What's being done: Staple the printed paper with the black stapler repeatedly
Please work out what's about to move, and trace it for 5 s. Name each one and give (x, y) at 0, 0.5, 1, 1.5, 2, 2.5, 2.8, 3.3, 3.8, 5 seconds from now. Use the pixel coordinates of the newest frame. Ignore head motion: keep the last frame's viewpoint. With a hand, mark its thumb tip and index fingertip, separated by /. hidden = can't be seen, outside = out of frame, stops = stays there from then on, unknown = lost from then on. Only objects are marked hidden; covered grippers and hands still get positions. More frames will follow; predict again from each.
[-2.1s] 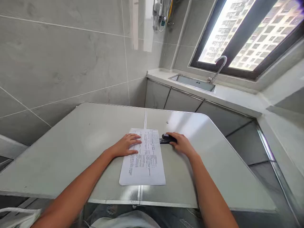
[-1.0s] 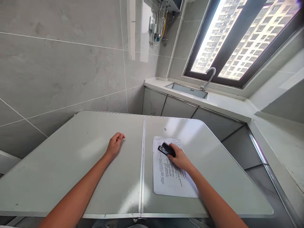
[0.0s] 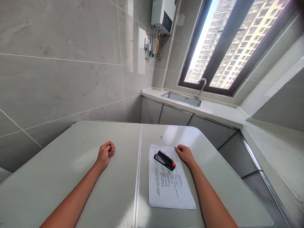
black stapler: (165, 160) (161, 164) (143, 174) (114, 165) (113, 165) (113, 165) (113, 165) (113, 165) (114, 164) (138, 154)
printed paper: (169, 177) (165, 181) (146, 192) (110, 184) (111, 183) (111, 183) (111, 183) (111, 183) (111, 180) (139, 168)
small strip of staples: (161, 137) (161, 137) (161, 137) (161, 137) (161, 138) (142, 136) (122, 140) stops
left hand: (114, 149)/(112, 148) (114, 149)/(114, 148) (114, 149)/(114, 148) (106, 147)/(108, 146) (110, 148)/(111, 149) (109, 148)/(111, 149) (110, 149)/(112, 150) (117, 148)/(120, 148) (117, 146)/(117, 149) (131, 161)/(133, 151)
right hand: (176, 146)/(179, 152) (157, 156)/(151, 153) (139, 163)/(131, 160) (114, 155)/(111, 151) (162, 139)/(161, 135) (144, 137)/(141, 137) (125, 140)/(120, 141) (126, 138)/(124, 139) (129, 158)/(130, 154) (142, 158)/(143, 151)

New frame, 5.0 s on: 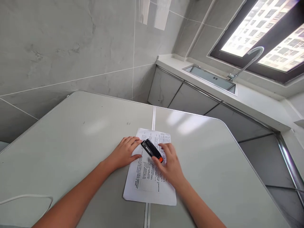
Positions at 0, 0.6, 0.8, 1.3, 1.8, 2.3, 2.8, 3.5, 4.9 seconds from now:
black stapler: (152, 151) (149, 151) (148, 152) (149, 153) (149, 154) (146, 156) (156, 153) (151, 157) (150, 153)
small strip of staples: hidden hidden hidden hidden hidden hidden (123, 140) (135, 147) (181, 130)
left hand: (141, 155)/(144, 143) (140, 157)/(139, 152) (141, 157)/(136, 152) (141, 158)/(135, 152) (126, 131)/(134, 134) (129, 137)/(136, 136) (125, 138)/(126, 136) (140, 153)/(141, 140) (126, 136)/(132, 127)
right hand: (156, 156)/(157, 146) (157, 156)/(157, 150) (165, 154)/(160, 157) (165, 153)/(163, 161) (151, 156)/(150, 152) (152, 172)/(146, 169) (163, 158)/(162, 154) (154, 161)/(153, 154) (178, 131)/(180, 129)

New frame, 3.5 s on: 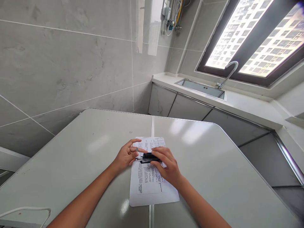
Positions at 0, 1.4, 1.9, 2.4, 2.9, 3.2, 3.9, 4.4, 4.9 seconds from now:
black stapler: (151, 158) (152, 157) (152, 157) (153, 157) (160, 152) (159, 153) (165, 154) (156, 162) (178, 146)
small strip of staples: (131, 131) hidden hidden (140, 142) hidden hidden hidden hidden hidden
small strip of staples: (136, 149) (178, 135) stops
left hand: (140, 152)/(141, 143) (129, 143)/(134, 135) (129, 140)/(130, 141) (139, 143)/(141, 142) (149, 156)/(150, 155) (149, 155)/(150, 154) (144, 156)/(148, 157) (149, 160)/(147, 161) (150, 165)/(156, 155)
right hand: (153, 160)/(151, 152) (175, 136)/(177, 134) (179, 147)/(179, 144) (162, 158)/(161, 148) (165, 156)/(165, 151) (164, 157)/(165, 153) (169, 157)/(169, 152) (160, 165)/(159, 159) (180, 149)/(179, 143)

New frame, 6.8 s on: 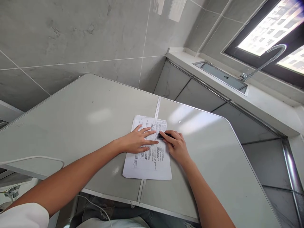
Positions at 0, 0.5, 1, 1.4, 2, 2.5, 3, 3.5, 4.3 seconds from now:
black stapler: (166, 136) (164, 137) (185, 129) (142, 129) (172, 142) (174, 144) (174, 144) (174, 144) (159, 160)
printed paper: (148, 148) (148, 148) (148, 148) (149, 149) (178, 164) (177, 163) (177, 163) (177, 163) (167, 177)
left hand: (149, 149)/(159, 143) (149, 149)/(158, 144) (144, 126)/(147, 128) (124, 106)/(122, 115) stops
right hand: (167, 138)/(159, 132) (165, 140)/(157, 131) (186, 132)/(186, 122) (145, 133)/(141, 123) (175, 145)/(174, 135) (199, 136)/(200, 141) (199, 136)/(199, 141) (195, 133)/(192, 133) (154, 149)/(146, 141)

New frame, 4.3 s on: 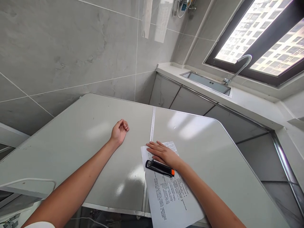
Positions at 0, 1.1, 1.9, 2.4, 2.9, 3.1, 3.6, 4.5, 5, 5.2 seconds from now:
black stapler: (160, 168) (119, 144) stops
printed paper: (169, 184) (121, 160) stops
small strip of staples: hidden (171, 128) (131, 117) stops
left hand: (124, 120)/(122, 126) (107, 115)/(102, 124) (108, 115)/(103, 125) (113, 117)/(107, 125) (115, 117)/(108, 126) (116, 118)/(110, 126) (118, 118)/(113, 127) (119, 118)/(114, 127) (127, 129)/(128, 128) (127, 129)/(127, 130)
right hand: (154, 157)/(146, 150) (171, 127)/(171, 125) (131, 118)/(130, 116) (194, 137)/(195, 139) (202, 141)/(203, 143) (203, 141)/(203, 143) (203, 141)/(203, 143) (202, 142)/(203, 143) (196, 140)/(196, 142) (168, 142)/(167, 145)

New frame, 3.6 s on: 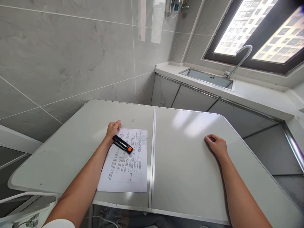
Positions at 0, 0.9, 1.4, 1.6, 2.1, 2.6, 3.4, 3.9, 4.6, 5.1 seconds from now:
black stapler: (123, 144) (123, 144) (123, 144) (123, 144) (123, 144) (139, 146) (149, 144) (152, 143) (152, 143) (157, 139)
printed paper: (125, 160) (125, 160) (125, 160) (125, 160) (125, 160) (144, 161) (155, 160) stops
left hand: (120, 121)/(116, 129) (121, 121)/(117, 129) (130, 130)/(130, 129) (130, 131)/(129, 131) (129, 128)/(128, 129) (125, 123)/(126, 126) (142, 149)/(144, 140) (141, 147)/(141, 143) (142, 147)/(140, 144) (139, 130)/(144, 126)
right hand: (206, 137)/(206, 139) (206, 137)/(206, 139) (199, 136)/(199, 138) (170, 140)/(169, 143) (144, 148)/(143, 148) (160, 148)/(156, 149) (151, 147)/(150, 141) (155, 145)/(154, 138) (155, 144)/(155, 138) (163, 144)/(157, 139)

